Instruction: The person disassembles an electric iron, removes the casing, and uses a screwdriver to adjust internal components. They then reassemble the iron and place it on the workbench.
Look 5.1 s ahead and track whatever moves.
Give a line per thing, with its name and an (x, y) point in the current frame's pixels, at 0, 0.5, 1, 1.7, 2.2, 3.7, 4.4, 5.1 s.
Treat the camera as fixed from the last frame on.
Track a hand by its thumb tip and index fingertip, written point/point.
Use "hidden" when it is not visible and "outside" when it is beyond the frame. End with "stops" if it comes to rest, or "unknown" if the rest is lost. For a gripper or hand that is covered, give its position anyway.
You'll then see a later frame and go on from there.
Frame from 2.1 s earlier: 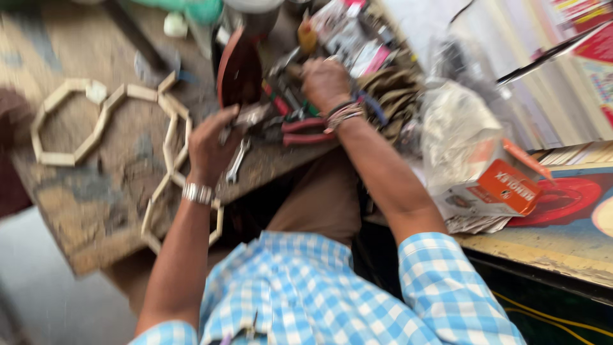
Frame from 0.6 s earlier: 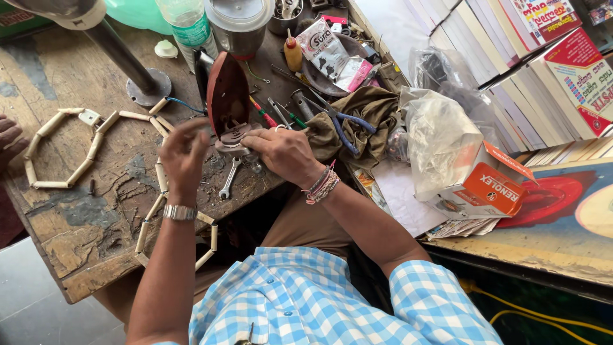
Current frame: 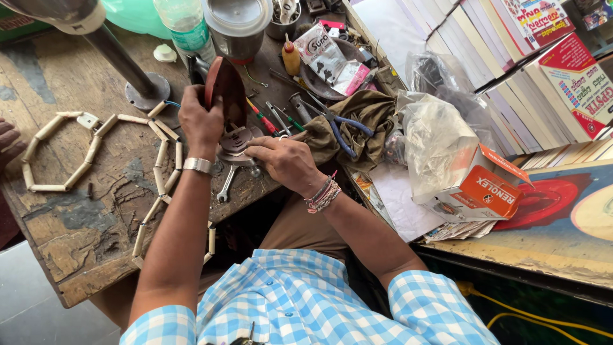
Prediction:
metal iron soleplate: (239, 145) (246, 146) (256, 151) (251, 149) stops
left hand: (218, 99)/(203, 93) (206, 96)/(198, 92) (214, 102)/(198, 91) (217, 102)/(199, 86) (211, 95)/(194, 80) (210, 105)/(191, 80) (212, 105)/(194, 79) (214, 101)/(193, 77)
right hand: (264, 157)/(247, 151) (275, 162)/(255, 156) (278, 170)/(263, 166) (285, 116)/(281, 102) (238, 102)/(230, 99) (212, 97)/(211, 92) (214, 97)/(215, 90) (216, 98)/(219, 90)

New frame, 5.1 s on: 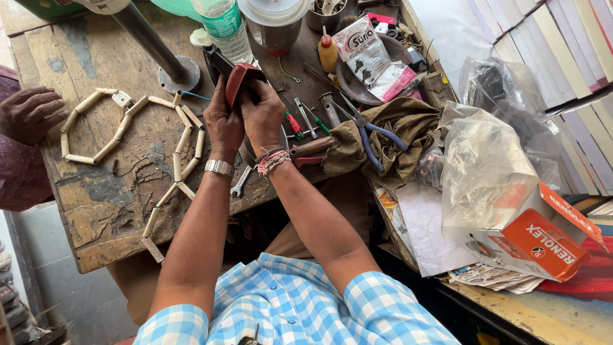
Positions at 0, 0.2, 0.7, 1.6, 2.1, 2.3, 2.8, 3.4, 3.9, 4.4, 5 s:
olive-brown cloth: (388, 136) (388, 136) (388, 136) (388, 136) (388, 136) (388, 136) (388, 136) (388, 136) (388, 136) (388, 136) (380, 148)
left hand: (240, 92)/(222, 66) (241, 91)/(221, 65) (239, 89)/(220, 64) (242, 91)/(221, 67) (242, 91)/(222, 67) (240, 91)/(222, 67) (238, 91)/(222, 68) (243, 91)/(224, 66) (251, 102)/(215, 67) (237, 165)/(221, 147) (237, 187)/(229, 168)
right hand: (243, 90)/(246, 81) (242, 87)/(246, 83) (242, 92)/(247, 82) (239, 97)/(245, 88) (240, 97)/(248, 80) (242, 94)/(248, 84) (242, 94)/(248, 87) (319, 168)/(321, 162) (297, 202)/(299, 193) (379, 142)/(381, 136) (383, 94)/(393, 97)

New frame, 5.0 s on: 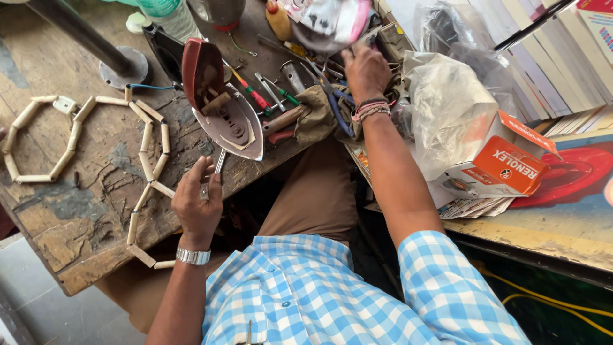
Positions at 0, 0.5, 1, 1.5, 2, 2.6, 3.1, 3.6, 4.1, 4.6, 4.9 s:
red iron casing with black handle: (202, 73) (202, 73) (202, 73) (202, 73) (200, 63) (196, 61) (196, 64) (202, 70) stops
long orange-handled screwdriver: hidden hidden (343, 55) (327, 112) (297, 129) (271, 123) (273, 122) (251, 178) (289, 154) (285, 167) (268, 185)
left hand: (215, 174)/(203, 156) (224, 173)/(219, 162) (222, 173)/(218, 163) (210, 131)/(173, 109) (211, 73)/(157, 52) (190, 58)/(174, 51) (192, 62)/(172, 51) (214, 163)/(228, 157) (209, 168)/(208, 159) (223, 186)/(225, 176) (255, 190)/(258, 181)
right hand: (342, 56)/(353, 57) (328, 59)/(342, 62) (365, 28)/(362, 42) (325, 82)/(321, 84) (294, 140)/(301, 123) (273, 135)/(277, 115) (277, 135)/(282, 116) (261, 197)/(256, 173) (293, 173)/(294, 150) (293, 180)/(288, 157) (279, 195)/(271, 173)

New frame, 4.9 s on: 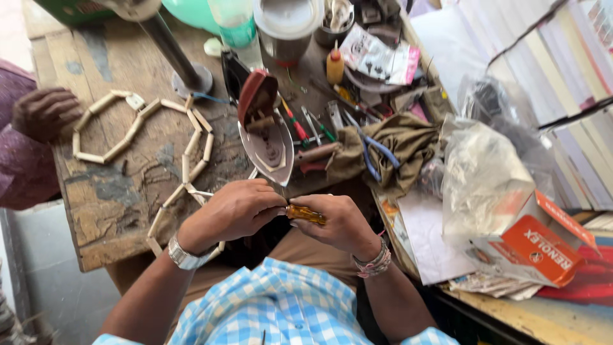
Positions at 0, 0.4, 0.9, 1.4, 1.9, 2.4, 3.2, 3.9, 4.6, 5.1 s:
red iron casing with black handle: (258, 97) (258, 97) (257, 89) (253, 89) (253, 88) (253, 87) stops
long orange-handled screwdriver: (291, 211) (310, 195) (311, 153) (309, 148) (301, 147) (299, 146) (304, 144) (307, 138) (297, 144) (301, 139)
left hand: (278, 213)/(283, 205) (271, 186)/(272, 181) (257, 98)/(226, 77) (248, 89)/(236, 76) (247, 90)/(234, 76) (248, 89)/(237, 77) (248, 88)/(234, 74) (249, 88)/(237, 76) (247, 84)/(237, 74) (246, 83)/(240, 73)
right hand: (299, 223)/(296, 200) (314, 206)/(315, 186) (312, 164)/(320, 149) (308, 161)/(316, 144) (302, 156)/(305, 144) (306, 148)/(306, 151) (302, 150)/(312, 147) (304, 146)/(320, 140) (295, 155)/(305, 141) (299, 144)/(296, 141)

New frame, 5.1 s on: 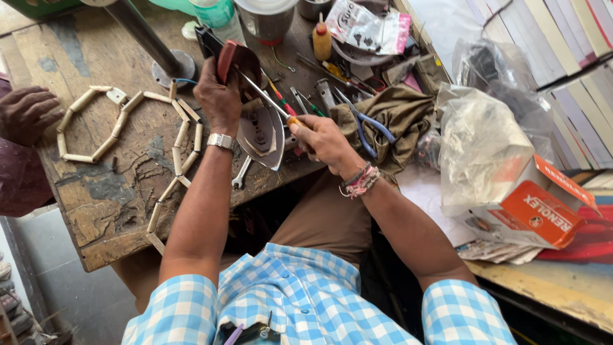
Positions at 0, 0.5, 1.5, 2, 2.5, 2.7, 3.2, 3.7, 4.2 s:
long orange-handled screwdriver: (292, 121) (286, 118) (296, 114) (315, 145) (288, 136) (278, 132) (262, 136) (261, 138) (306, 136)
left hand: (231, 66)/(223, 57) (228, 63)/(222, 61) (231, 66)/(222, 59) (226, 103)/(200, 70) (230, 85)/(212, 67) (225, 69)/(218, 69) (224, 66)/(214, 67) (227, 68)/(216, 67) (233, 71)/(229, 67)
right hand: (291, 126)/(287, 124) (285, 129)/(295, 113) (293, 117)/(303, 124) (310, 150)/(315, 142) (294, 148)/(291, 128) (283, 144)/(280, 125) (271, 152)/(270, 128) (272, 158)/(268, 131) (307, 151)/(307, 131)

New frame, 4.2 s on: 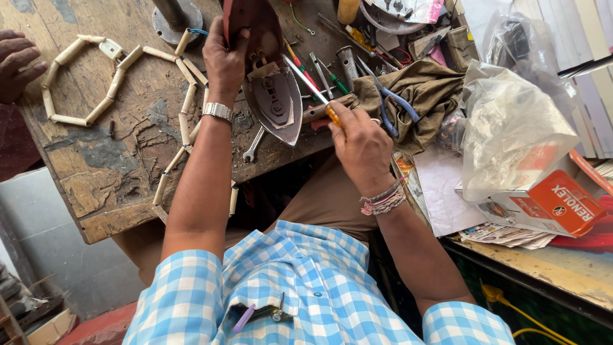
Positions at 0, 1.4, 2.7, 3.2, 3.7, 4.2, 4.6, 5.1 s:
long orange-handled screwdriver: (329, 109) (316, 100) (307, 98) (327, 97) (305, 106) (315, 95) (308, 102) (308, 99)
left hand: (246, 29)/(241, 23) (238, 26)/(231, 11) (239, 22)/(232, 7) (241, 23)/(231, 2) (245, 21)/(235, 4) (245, 22)/(234, 5) (244, 22)/(234, 8) (244, 21)/(236, 18)
right hand: (329, 126)/(331, 104) (318, 117)/(314, 98) (314, 113)/(308, 91) (323, 111)/(327, 92) (307, 121)/(307, 100) (317, 106)/(318, 86) (310, 115)/(310, 95) (308, 108)/(309, 94)

